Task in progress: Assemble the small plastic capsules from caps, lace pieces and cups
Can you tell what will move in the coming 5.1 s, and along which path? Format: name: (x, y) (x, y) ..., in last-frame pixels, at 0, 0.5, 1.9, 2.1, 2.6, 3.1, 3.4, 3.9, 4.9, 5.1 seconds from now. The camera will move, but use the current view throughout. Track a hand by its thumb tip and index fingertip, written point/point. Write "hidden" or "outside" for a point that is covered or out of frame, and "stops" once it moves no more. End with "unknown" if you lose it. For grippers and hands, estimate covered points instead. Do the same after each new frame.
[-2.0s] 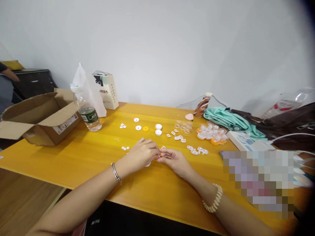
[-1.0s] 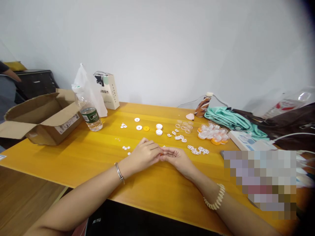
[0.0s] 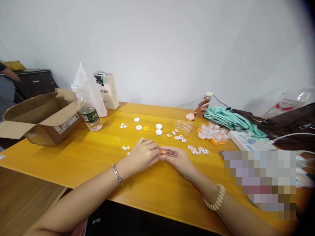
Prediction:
white plastic cup: (148, 164) (148, 164) (148, 164) (147, 158) (155, 149) (158, 153) (158, 154) (157, 161) stops
left hand: (160, 155)/(159, 154) (157, 149)/(162, 149) (154, 161)/(153, 151) (147, 164)/(150, 157) (156, 155)/(158, 147) (158, 157)/(160, 152) (159, 159)/(161, 154) (156, 166)/(159, 165) (158, 148)/(161, 150) (155, 148)/(158, 148)
right hand: (161, 157)/(159, 148) (161, 156)/(158, 147) (162, 153)/(163, 146) (163, 152)/(164, 145) (161, 155)/(162, 148) (159, 158)/(161, 150) (159, 158)/(162, 150) (186, 142)/(190, 140) (177, 140)/(180, 139) (176, 140)/(176, 139)

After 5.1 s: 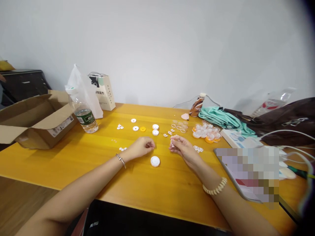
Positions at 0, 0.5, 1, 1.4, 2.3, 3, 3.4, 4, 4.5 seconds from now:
white lace frame piece: hidden (154, 145) (159, 145) (161, 147) (163, 148) (168, 146) (166, 146) (163, 146) (163, 145)
white lace piece: (172, 142) (166, 145) (163, 147) (162, 147) (164, 149) (168, 146) (166, 146) stops
white lace piece: (165, 135) (165, 135) (165, 135) (165, 135) (165, 135) (162, 140) (161, 143) stops
left hand: (152, 148)/(155, 148) (155, 147)/(155, 148) (161, 148)/(163, 145) (160, 149)/(163, 146) (162, 152)/(163, 152) (165, 139)/(165, 142) (160, 143)/(162, 144) (162, 146)/(164, 144) (162, 147)/(164, 145)
right hand: (172, 140)/(172, 139) (167, 145)/(168, 144) (163, 148)/(166, 144) (164, 148)/(167, 143) (165, 148)/(166, 148) (170, 147)/(170, 144) (168, 146)/(168, 144) (165, 148)/(164, 145) (165, 148)/(165, 145)

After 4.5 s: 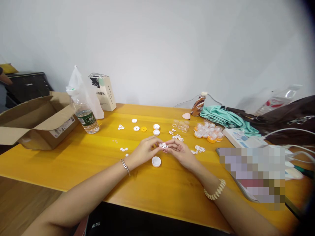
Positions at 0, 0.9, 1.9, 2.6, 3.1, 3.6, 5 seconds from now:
white plastic cup: (157, 161) (157, 161) (157, 161) (157, 161) (157, 161) (157, 161) (162, 154)
white lace frame piece: (164, 146) (164, 145) (165, 148) (165, 149) (164, 146) (153, 154) (163, 150)
white lace piece: (165, 146) (165, 146) (165, 149) (165, 150) (164, 146) (154, 155) hidden
white lace piece: (162, 145) (163, 145) (164, 147) (165, 148) (164, 145) (153, 153) hidden
left hand: (162, 147)/(165, 145) (166, 148)/(165, 145) (167, 149)/(165, 146) (168, 149)/(166, 147) (166, 148)/(165, 146) (155, 155)/(158, 153) (165, 140)/(163, 138)
right hand: (166, 148)/(165, 145) (166, 148)/(168, 144) (169, 147)/(167, 147) (169, 147)/(168, 149) (167, 147)/(167, 146) (156, 173)/(157, 155) (160, 161)/(160, 156)

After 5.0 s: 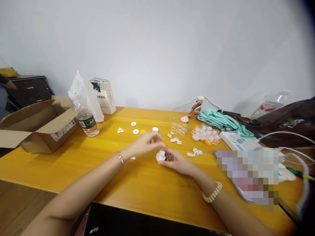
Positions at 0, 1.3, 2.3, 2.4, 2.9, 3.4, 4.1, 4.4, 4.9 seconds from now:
orange plastic cap: (158, 159) hidden (165, 153) (165, 153) (164, 153) (163, 153) (164, 155) stops
left hand: (164, 143)/(162, 141) (161, 152)/(160, 148) (156, 151)/(159, 148) (155, 151)/(161, 147) (156, 150)/(156, 149) (156, 149)/(154, 151) (155, 154)/(155, 151) (156, 148)/(150, 156) (157, 150)/(160, 145)
right hand: (160, 163)/(160, 159) (162, 159)/(158, 152) (159, 157)/(156, 150) (160, 158)/(156, 152) (157, 158)/(154, 153) (158, 156)/(157, 154) (162, 151)/(158, 153) (159, 157)/(157, 149) (162, 153)/(161, 149)

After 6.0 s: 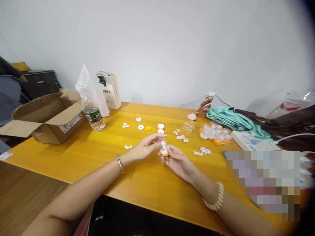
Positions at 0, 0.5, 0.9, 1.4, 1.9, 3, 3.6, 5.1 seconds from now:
white plastic cup: (164, 151) (165, 149) (164, 150) (164, 150) (163, 151) (166, 150) (166, 149) (195, 133)
clear plastic cup: (163, 144) (163, 143) (164, 142) (165, 141) (163, 142) (164, 142) (162, 141) (191, 133)
left hand: (162, 143)/(168, 136) (167, 144)/(163, 141) (164, 140)/(170, 140) (163, 141)/(168, 135) (161, 139)/(166, 136) (165, 147)/(168, 134) (163, 144)/(166, 133) (162, 143)/(164, 138)
right hand: (167, 149)/(164, 147) (163, 151)/(159, 145) (167, 149)/(162, 146) (168, 148)/(163, 144) (167, 149)/(161, 146) (169, 147)/(164, 146) (169, 147)/(165, 145) (191, 133)/(192, 131)

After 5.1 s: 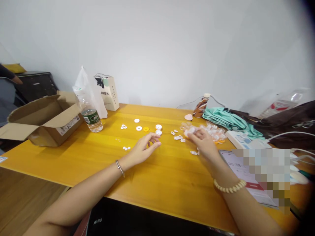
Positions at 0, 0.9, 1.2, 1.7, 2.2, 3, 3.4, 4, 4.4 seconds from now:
small white plastic gear: hidden hidden hidden (126, 127) (158, 160) (158, 160) hidden hidden hidden
white disc with centre hole: (139, 128) (139, 128) (139, 128) (139, 128) (139, 128) (158, 156) (158, 158) (160, 155) (160, 154)
left hand: (160, 143)/(161, 139) (157, 146)/(158, 146) (125, 126)/(127, 124) (130, 128)/(131, 129) (151, 140)/(151, 137) (155, 157)/(157, 159) (143, 141)/(144, 141) (117, 141)/(118, 140) (118, 141)/(119, 141)
right hand: (187, 134)/(188, 131) (203, 139)/(212, 135) (199, 132)/(207, 137) (190, 133)/(197, 140) (185, 135)/(192, 142) (182, 138)/(188, 143) (177, 141)/(182, 146) (160, 158)/(160, 154) (160, 156)/(160, 153)

